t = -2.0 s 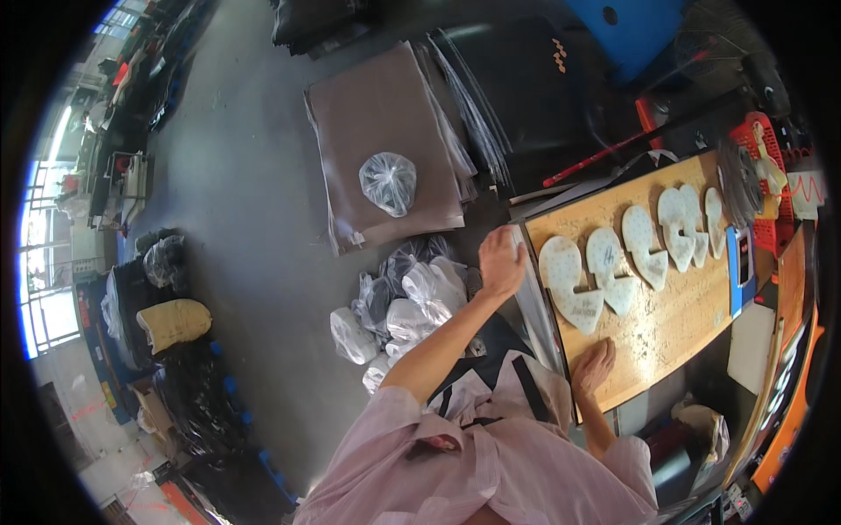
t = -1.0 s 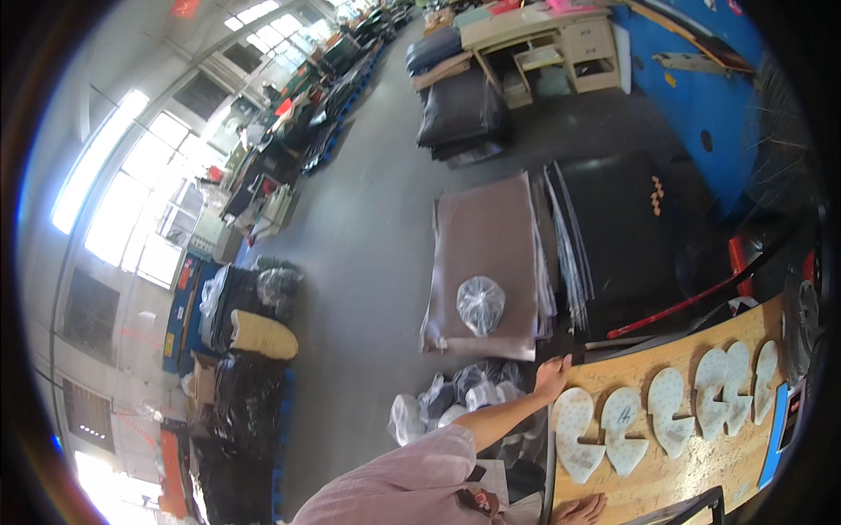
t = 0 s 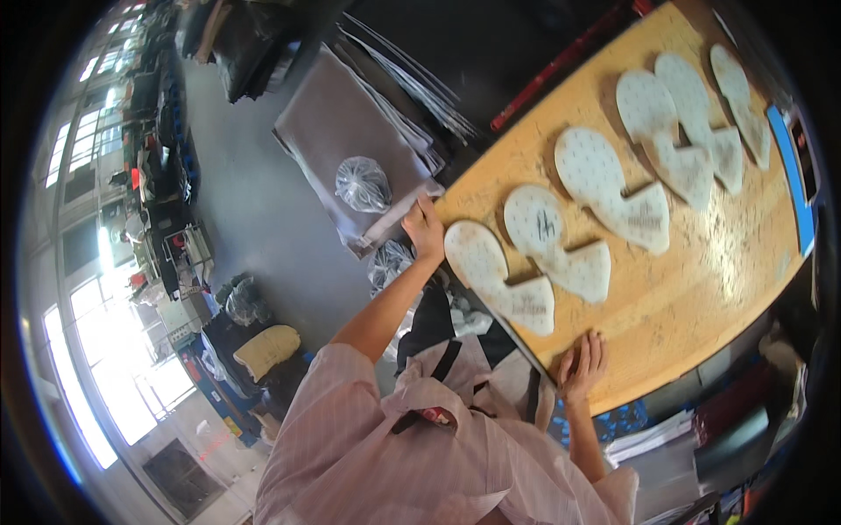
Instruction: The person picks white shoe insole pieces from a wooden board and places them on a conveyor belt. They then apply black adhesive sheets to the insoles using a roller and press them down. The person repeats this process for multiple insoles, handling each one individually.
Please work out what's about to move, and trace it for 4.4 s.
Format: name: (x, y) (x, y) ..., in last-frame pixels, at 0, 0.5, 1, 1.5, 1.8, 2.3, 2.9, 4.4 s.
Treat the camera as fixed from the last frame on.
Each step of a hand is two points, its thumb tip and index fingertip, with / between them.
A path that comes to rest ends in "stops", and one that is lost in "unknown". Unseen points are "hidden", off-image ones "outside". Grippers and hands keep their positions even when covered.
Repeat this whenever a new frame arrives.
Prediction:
left hand: (424, 193)/(430, 205) (440, 183)/(450, 193) (448, 390)/(450, 392) (486, 394)/(490, 396) (477, 360)/(484, 358) (478, 376)/(477, 377) (537, 339)/(542, 336) (661, 276)/(654, 249)
right hand: (573, 349)/(586, 333) (587, 341)/(598, 326) (592, 326)/(606, 310) (616, 342)/(625, 328) (630, 399)/(631, 398) (608, 392)/(603, 395) (597, 402)/(594, 408) (751, 242)/(751, 230)

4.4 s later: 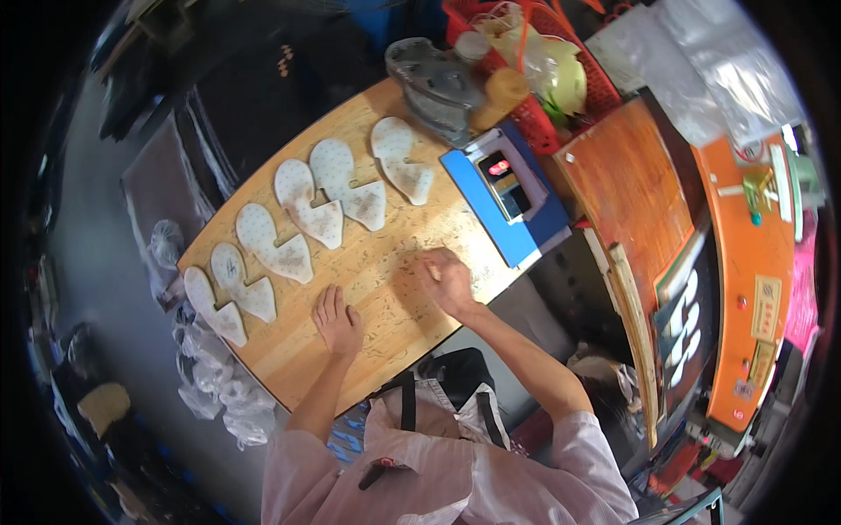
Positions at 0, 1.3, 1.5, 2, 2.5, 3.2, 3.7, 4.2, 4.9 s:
white insole-shaped cutting die: (346, 185) (389, 233) (470, 350) (576, 425) (692, 421) (705, 367) (708, 372) (713, 371) (732, 363)
black sheet with cut-outs: (694, 322) (694, 322) (694, 322) (694, 322) (697, 341) (710, 327) (717, 339) stops
wooden sliding press table with cutting mat: (657, 256) (657, 256) (657, 256) (657, 256) (657, 256) (657, 256) (639, 315) (631, 315) (643, 298)
left hand: (352, 308)/(340, 288) (350, 309)/(338, 288) (341, 304)/(329, 282) (505, 310)/(516, 288) (637, 368)/(664, 355) (652, 350)/(670, 336) (629, 363)/(634, 360) (632, 354)/(633, 352) (666, 312)/(667, 310)
right hand: (424, 266)/(424, 257) (429, 260)/(418, 243) (473, 383)/(470, 363) (556, 427)/(545, 413) (650, 427)/(668, 419) (670, 369)/(685, 367) (668, 377)/(683, 372) (672, 373)/(685, 368) (689, 387)/(689, 386)

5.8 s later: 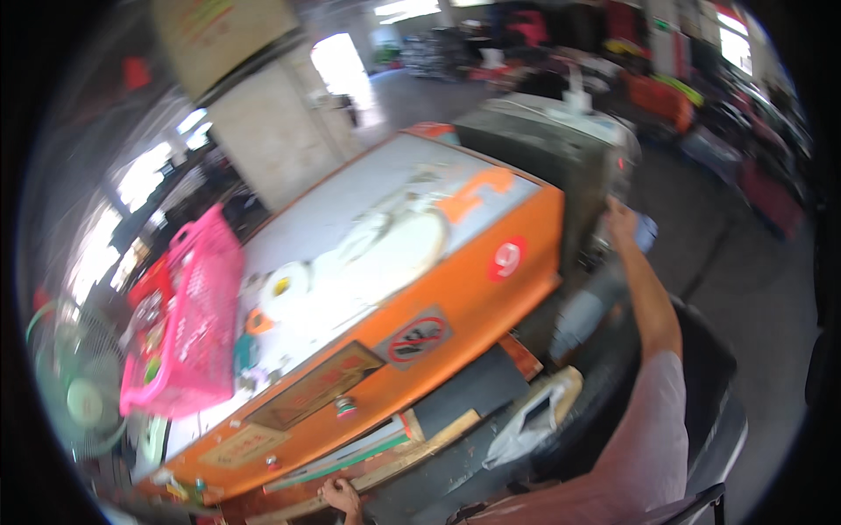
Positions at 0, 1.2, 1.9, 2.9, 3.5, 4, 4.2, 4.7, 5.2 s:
white insole-shaped cutting die: (345, 460) (345, 460) (345, 460) (345, 460) (367, 497) (445, 490) (477, 477) (489, 476) (489, 476)
black sheet with cut-outs: (332, 483) (332, 483) (332, 483) (332, 483) (332, 483) (332, 483) (332, 483) (367, 500) (352, 509)
wooden sliding press table with cutting mat: (388, 453) (377, 458) (380, 456) (380, 467) (407, 501) stops
left hand: (336, 481)/(337, 481) (341, 479)/(342, 481) (345, 473)/(346, 473) (361, 494)/(362, 492) (386, 510)/(377, 500) (421, 524)/(402, 506) outside/(410, 509) outside/(430, 504) outside/(445, 499)
right hand: (608, 198)/(605, 216) (621, 197)/(616, 211) (367, 417)/(372, 417) (413, 485)/(411, 470) (412, 520)/(410, 498) (476, 503)/(481, 480) (507, 493)/(509, 471) outside outside

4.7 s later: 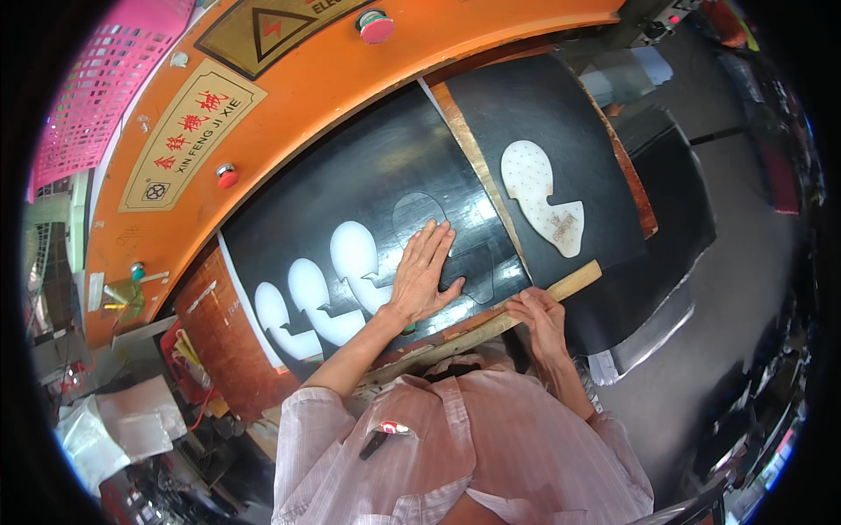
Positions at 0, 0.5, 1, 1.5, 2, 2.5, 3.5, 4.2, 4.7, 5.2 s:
white insole-shaped cutting die: (540, 197) (540, 197) (540, 197) (540, 197) (540, 197) (540, 197) (540, 197) (534, 165) (299, 260) (276, 263)
black sheet with cut-outs: (372, 217) (372, 211) (364, 205) (372, 216) (395, 210) (411, 198) (369, 254) (376, 254) (356, 246) (340, 248)
black insole-shaped cut piece: (444, 245) (444, 245) (440, 250) (175, 257) (257, 347) (252, 351) (244, 341) stops
left hand: (459, 282)/(449, 232) (476, 285)/(467, 226) (445, 248)/(452, 222) (198, 258)/(207, 237) (266, 366)/(262, 350) (282, 365)/(261, 354) (261, 329)/(270, 341) (268, 329)/(272, 335) (280, 331)/(281, 340) (287, 332)/(288, 340)
right hand: (521, 294)/(520, 290) (505, 283)/(502, 287) (504, 253)/(486, 252) (531, 275)/(517, 276) (544, 269)/(534, 267) (580, 254)/(567, 253) (513, 262)/(522, 280) (544, 202)/(554, 175) (321, 301)/(315, 265) (279, 304)/(274, 275)

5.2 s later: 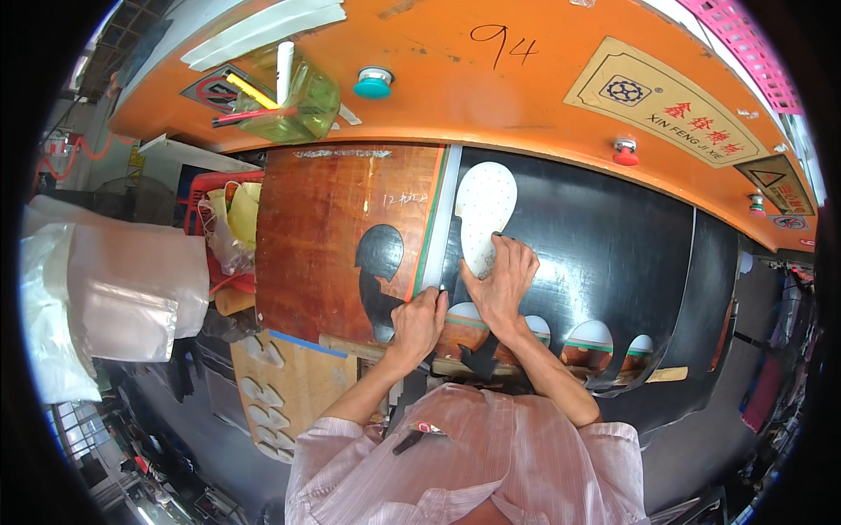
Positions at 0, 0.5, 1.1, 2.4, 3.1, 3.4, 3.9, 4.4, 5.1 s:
white insole-shaped cutting die: (484, 218) (477, 209) hidden (485, 218) (556, 268) (551, 236) (572, 194) stops
black sheet with cut-outs: (572, 262) (578, 258) (569, 215) (583, 278) (583, 278) (583, 278) (585, 239) (598, 220) (591, 246)
wooden sliding press table with cutting mat: (532, 262) (532, 273) (536, 217) (535, 285) (535, 285) (543, 280) (551, 235) (578, 226) (561, 249)
left hand: (444, 295)/(434, 302) (428, 306)/(430, 310) (446, 195)/(442, 216) (486, 263)/(456, 224) (488, 296)/(464, 262) (466, 338)/(466, 326) (490, 264)/(485, 262) (490, 218)/(484, 224) (487, 262)/(481, 259)
right hand: (465, 263)/(494, 235) (631, 247)/(640, 242) (686, 237)/(684, 239) (474, 268)/(499, 238) (545, 316)/(559, 290) (534, 285)/(549, 258) (724, 202)/(720, 210) (638, 246)/(648, 241) (620, 281)/(627, 279)

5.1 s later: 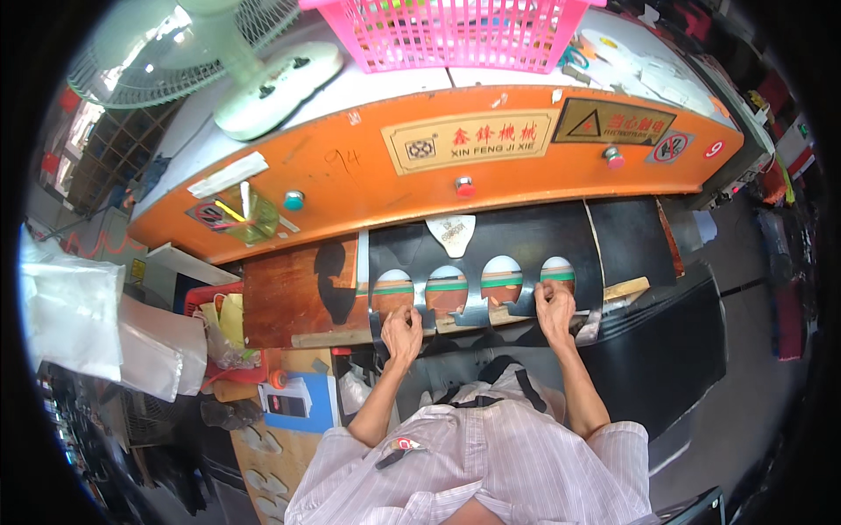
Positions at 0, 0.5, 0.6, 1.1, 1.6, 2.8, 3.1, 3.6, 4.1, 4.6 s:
white insole-shaped cutting die: (451, 231) (452, 273) (465, 277) (501, 275) (491, 235) (496, 217) (497, 213) (494, 259) (564, 280) (536, 237)
black sheet with cut-outs: (480, 262) (487, 285) (487, 285) (487, 285) (487, 273) (483, 236) (485, 255) (510, 272) stops
wooden sliding press table with cutting mat: (467, 278) (468, 307) (468, 307) (468, 307) (476, 287) (481, 248) (481, 265) (497, 297) (497, 297) (513, 270)
left hand: (413, 308)/(410, 309) (448, 297)/(427, 273) (453, 309)/(434, 285) (450, 314)/(440, 307) (449, 346)/(448, 341) (437, 255)/(431, 264) (446, 285)/(441, 292) (495, 284)/(471, 257) (493, 319)/(479, 291) (448, 347)/(442, 339)
right hand: (532, 284)/(541, 281) (453, 312)/(462, 286) (470, 318)/(478, 292) (508, 317)/(510, 293) (492, 262)/(501, 245) (522, 245)/(528, 250) (530, 269)/(534, 274) (499, 298)/(508, 273) (566, 323)/(575, 293) (537, 273)/(550, 247)

